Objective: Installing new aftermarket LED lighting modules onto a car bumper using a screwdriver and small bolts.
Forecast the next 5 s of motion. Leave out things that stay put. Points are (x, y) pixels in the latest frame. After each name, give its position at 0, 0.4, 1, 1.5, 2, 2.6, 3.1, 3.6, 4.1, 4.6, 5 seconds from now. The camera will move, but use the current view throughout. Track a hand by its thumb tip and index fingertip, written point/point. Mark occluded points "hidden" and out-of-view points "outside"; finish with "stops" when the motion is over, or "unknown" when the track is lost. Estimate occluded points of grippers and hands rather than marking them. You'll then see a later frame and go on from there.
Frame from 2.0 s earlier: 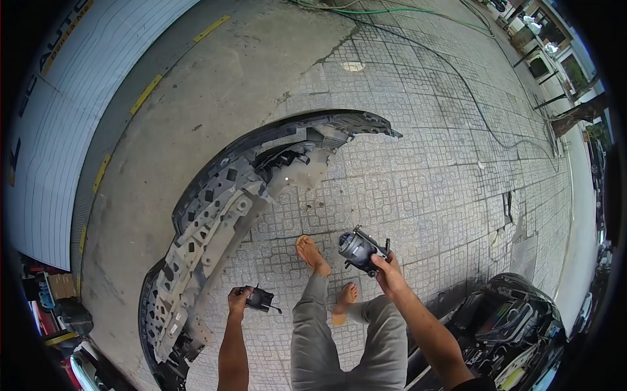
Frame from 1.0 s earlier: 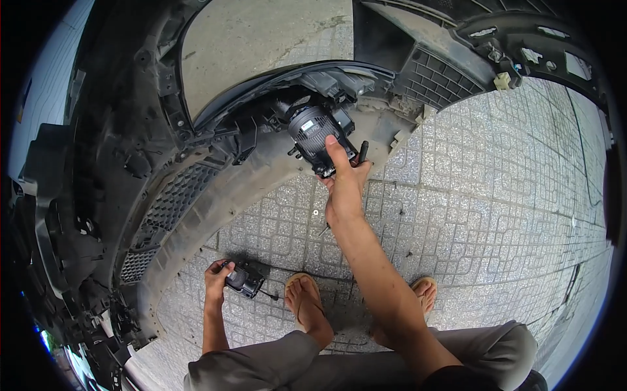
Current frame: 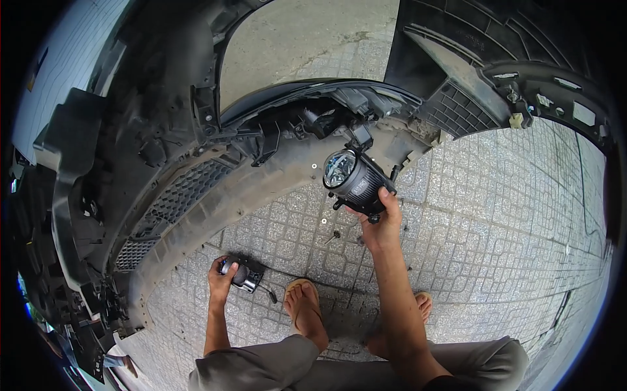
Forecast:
black LED projector module with blue lens: (358, 183) (417, 209) (419, 210) (426, 211) stops
black LED projector module with cable: (242, 275) (267, 260) (327, 201) (341, 161) (331, 129) (327, 121) (332, 125) (335, 125) (331, 123) (336, 124) (336, 126)
left hand: (236, 265)/(227, 257) (268, 248)/(249, 228) (332, 179)/(307, 166) (338, 140)/(311, 134) (288, 135)/(281, 58) (289, 128)/(284, 68) (284, 116)/(282, 63) (285, 121)/(284, 65) (287, 119)/(310, 54) (285, 127)/(309, 58) (287, 129)/(313, 65)
right hand: (386, 186)/(376, 172) (431, 209)/(432, 213) (429, 213)/(435, 222) (351, 177)/(353, 168) (336, 139)/(348, 143) (331, 134)/(345, 142) (324, 132)/(346, 137) (321, 135)/(346, 139) (316, 136)/(345, 137) (325, 134)/(348, 135) (329, 136)/(350, 138)

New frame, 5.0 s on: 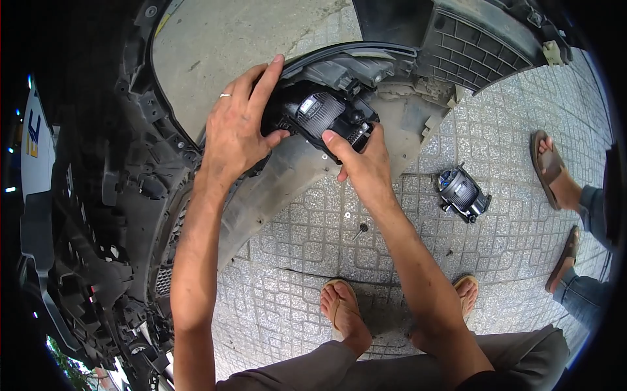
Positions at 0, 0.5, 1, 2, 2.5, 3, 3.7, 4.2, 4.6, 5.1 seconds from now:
black LED projector module with cable: (330, 120) (328, 116) (331, 123) (335, 128) (335, 128) (335, 128) (335, 128) (330, 130) (340, 130) (338, 126)
small metal bolt: hidden hidden hidden (452, 248) (410, 188) (347, 91) hidden hidden hidden hidden
left hand: (279, 136)/(279, 58) (276, 123)/(272, 52) (274, 115)/(268, 53) (285, 126)/(280, 60) (277, 123)/(272, 59) (277, 119)/(272, 55) (286, 108)/(268, 58) (302, 153)/(315, 143) (335, 135)/(357, 125) (329, 126)/(353, 118)
right hand: (324, 134)/(356, 127) (316, 128)/(353, 128) (336, 135)/(353, 127) (460, 263)/(452, 248) (414, 198)/(418, 188) (352, 97)/(353, 94) (350, 91)/(353, 87) (348, 97)/(352, 92) (358, 98)/(360, 92) (356, 92)/(359, 92)

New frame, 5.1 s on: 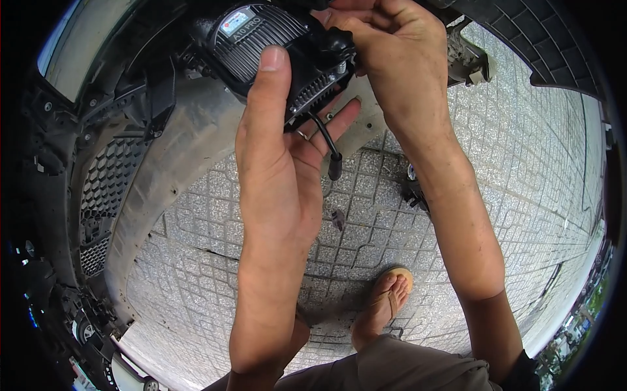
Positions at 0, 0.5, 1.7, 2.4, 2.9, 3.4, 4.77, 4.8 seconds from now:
black LED projector module with cable: (275, 57) (271, 55) (259, 55) (261, 36) (300, 48) (303, 41) (274, 54) (282, 54)
left hand: (256, 53)/(306, 51) (260, 47)/(306, 48) (266, 48)/(306, 54) (262, 44)/(292, 50) (301, 50)/(323, 53) (306, 39)/(325, 47) (256, 53)/(284, 58) (259, 53)/(286, 58)
right hand: (322, 12)/(327, 15) (325, 15)/(335, 19) (336, 24)/(331, 27) (334, 16)/(325, 21) (355, 25)/(350, 31) (357, 21)/(359, 25) (418, 217)/(427, 206) (414, 223)/(427, 210)

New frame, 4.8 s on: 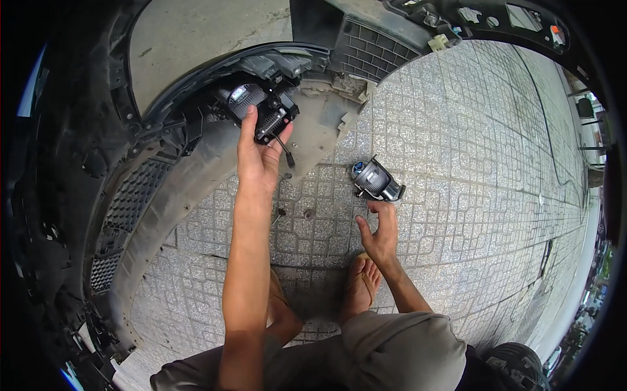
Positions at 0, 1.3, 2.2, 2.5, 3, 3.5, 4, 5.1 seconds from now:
black LED projector module with blue lens: (375, 181) (423, 207) (419, 208) stops
stubby screwdriver with translucent blue handle: (309, 213) hidden hidden hidden (347, 175) (335, 180) (339, 180) (294, 101)
left hand: (250, 108)/(263, 110) (252, 143)/(275, 145) (272, 194)/(264, 189) (283, 178)/(278, 175) (231, 151)/(243, 151) (310, 165)/(311, 160) (306, 163)/(308, 158) (246, 101)/(257, 106)
right hand: (362, 209)/(371, 198) (418, 220)/(441, 200) (312, 212)/(315, 201) (329, 208)/(325, 202) (349, 189)/(348, 160) (330, 193)/(335, 167) (335, 190)/(340, 166) (297, 108)/(304, 101)

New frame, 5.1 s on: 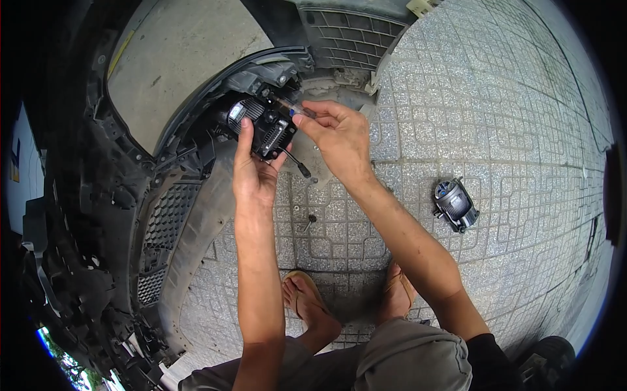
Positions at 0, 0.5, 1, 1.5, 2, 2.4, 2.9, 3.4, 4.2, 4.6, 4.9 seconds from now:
black LED projector module with cable: (260, 125) (259, 126) (260, 126) (260, 125) (259, 124) (261, 124) (271, 118) (275, 114) (271, 118) stops
stubby screwdriver with translucent blue handle: (294, 110) (291, 109) (291, 108) (293, 106) (284, 102) (295, 107) (315, 94) (325, 93) (366, 229) stops
left hand: (244, 121)/(261, 121) (233, 118)/(259, 119) (222, 114)/(260, 114) (216, 115)/(256, 111) (215, 113)/(254, 110) (217, 113)/(258, 110) (231, 105)/(271, 102) (240, 96)/(278, 97) (234, 103)/(268, 104) (233, 105)/(262, 109) (230, 103)/(260, 106)
right hand: (298, 117)/(306, 106) (295, 119)/(302, 106) (292, 111)/(297, 102) (297, 105)/(298, 107) (296, 101)/(303, 110) (296, 112)/(306, 109) (312, 96)/(319, 86) (336, 78)/(331, 100) outside outside outside

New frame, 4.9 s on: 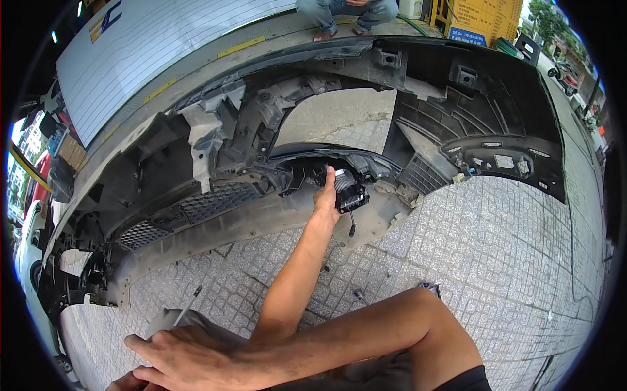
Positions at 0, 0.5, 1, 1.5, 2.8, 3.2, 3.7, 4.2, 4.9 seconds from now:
black LED projector module with cable: (348, 191) (343, 189) (345, 192) (334, 189) (331, 190) (332, 190) (334, 191) stops
long screwdriver with blue and orange handle: (176, 321) (206, 270) (386, 316) (370, 333) (375, 238) (370, 237) (385, 237) (391, 233) (390, 231)
left hand: (329, 164)/(340, 177) (322, 165)/(338, 177) (330, 169)/(338, 179) (324, 164)/(333, 176) (319, 165)/(328, 178) (319, 165)/(328, 178) (321, 166)/(329, 178) (322, 166)/(334, 178) (322, 162)/(335, 174)
right hand: (146, 383)/(140, 362) (208, 329)/(209, 292) (379, 333)/(386, 327) (377, 339)/(383, 320) (388, 262)/(390, 236) (382, 267)/(385, 239) (399, 252)/(402, 242) (396, 249)/(402, 238) (395, 252)/(405, 242)

